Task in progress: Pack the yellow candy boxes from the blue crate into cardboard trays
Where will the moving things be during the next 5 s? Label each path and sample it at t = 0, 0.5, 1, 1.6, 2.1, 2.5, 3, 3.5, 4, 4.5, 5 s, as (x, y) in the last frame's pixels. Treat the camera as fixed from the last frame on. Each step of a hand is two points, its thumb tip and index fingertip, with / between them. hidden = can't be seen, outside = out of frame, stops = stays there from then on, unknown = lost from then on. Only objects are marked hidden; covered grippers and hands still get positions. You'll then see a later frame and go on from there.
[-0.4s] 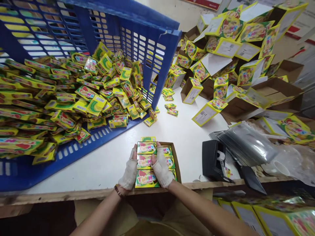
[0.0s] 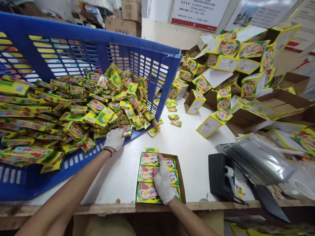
yellow candy box: hidden (156, 156) (156, 157) (147, 167) (149, 167) (168, 180) (189, 164) (183, 171) (168, 176) hidden hidden
yellow candy box: hidden hidden hidden (143, 178) (147, 192) (154, 191) (151, 192) stops
left hand: (127, 136)/(126, 133) (148, 145)/(145, 143) unknown
right hand: (155, 166)/(157, 154) (159, 151)/(155, 147) (153, 161)/(156, 156) (143, 185)/(137, 162) (146, 183)/(146, 164) (174, 201)/(166, 182) (187, 172)/(184, 156) (180, 182)/(178, 165) (161, 203)/(160, 182) (160, 198)/(158, 178) (163, 193)/(160, 179)

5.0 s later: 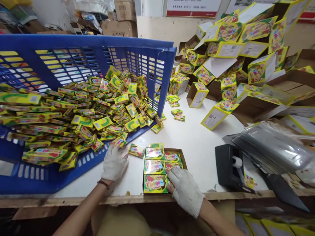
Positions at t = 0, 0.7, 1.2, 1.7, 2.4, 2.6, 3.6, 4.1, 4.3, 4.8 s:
yellow candy box: (137, 151) (137, 151) (137, 151) (137, 151) (137, 151) (137, 151) (137, 151) (137, 151) (137, 151) (146, 139)
yellow candy box: (119, 142) (119, 142) (123, 140) (138, 149) (151, 147) (162, 142) (171, 153) (171, 154) (171, 154) hidden
yellow candy box: hidden (139, 144) (173, 164) (172, 167) hidden hidden hidden hidden hidden hidden
yellow candy box: hidden hidden hidden hidden hidden hidden hidden (128, 161) (138, 154) (178, 154)
left hand: (126, 154)/(122, 147) (146, 148)/(137, 140) (121, 144)/(117, 138) (141, 150)/(133, 138) (147, 150)/(140, 142) (157, 152)/(150, 145) (139, 160)/(127, 147) (122, 157)/(118, 152) (130, 151)/(125, 144) (152, 143)/(151, 139)
right hand: (169, 184)/(165, 172) (162, 168)/(166, 146) (171, 161)/(171, 162) (168, 159)/(165, 154) (155, 140)/(158, 134) unknown

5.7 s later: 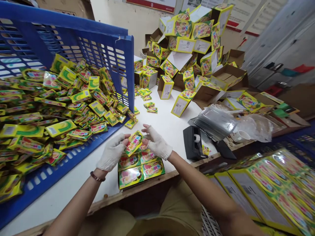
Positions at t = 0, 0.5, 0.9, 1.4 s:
yellow candy box: (134, 143) (144, 144) (144, 145) hidden
left hand: (129, 138)/(129, 135) (140, 144)/(141, 143) (141, 146)/(140, 145) (143, 150)/(141, 139)
right hand: (143, 141)/(142, 128) (148, 141)/(145, 140) (146, 143)/(142, 142) (143, 146)/(144, 133)

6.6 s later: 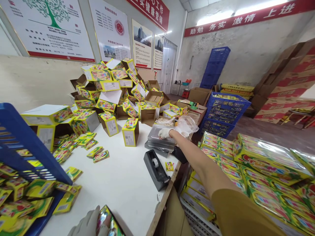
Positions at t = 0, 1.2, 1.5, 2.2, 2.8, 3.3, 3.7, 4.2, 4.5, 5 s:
strip of clear tape: hidden hidden hidden hidden hidden hidden hidden (164, 174) (166, 177) (165, 193)

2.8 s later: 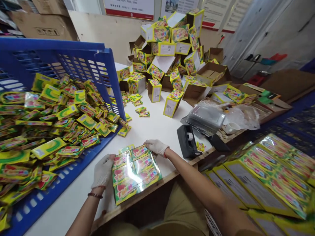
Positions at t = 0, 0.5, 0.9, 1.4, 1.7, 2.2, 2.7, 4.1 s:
cardboard tray: (136, 173) (136, 173) (136, 173) (136, 173) (136, 173) (136, 173) (136, 173) (143, 156)
clear plastic lid: (135, 171) (135, 168) (133, 171) (131, 167) (133, 168) (133, 167) (135, 169) (142, 153)
strip of clear tape: hidden hidden hidden (195, 145) (198, 148) (190, 158) (166, 159) (204, 148)
left hand: (115, 154)/(114, 160) (149, 156)/(151, 148) (154, 160)/(151, 148) (154, 159)/(152, 147) (154, 159)/(152, 147) (155, 160)/(152, 147) (156, 164)/(152, 148) (139, 176)/(145, 166)
right hand: (146, 146)/(143, 147) (154, 160)/(148, 156) (159, 174)/(156, 175) (199, 143)/(196, 147) (199, 147)/(199, 152) (196, 158)/(198, 163) (169, 159)/(172, 162) (206, 146)/(203, 148)

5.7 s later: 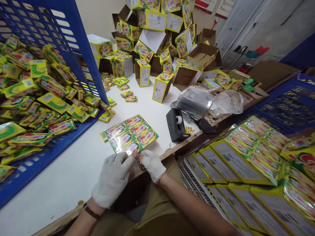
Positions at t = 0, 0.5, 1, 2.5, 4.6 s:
cardboard tray: (131, 138) (132, 137) (138, 137) (144, 128) (151, 129)
clear plastic lid: (131, 136) (132, 134) (137, 135) (142, 125) (148, 128)
left hand: (124, 165)/(134, 153) (130, 149)/(129, 152) (122, 149)/(118, 153) (138, 149)/(140, 150) unknown
right hand: (134, 154)/(140, 160) (144, 149)/(148, 151) (144, 139)/(143, 129) (188, 140)/(189, 147) (148, 147)/(151, 133)

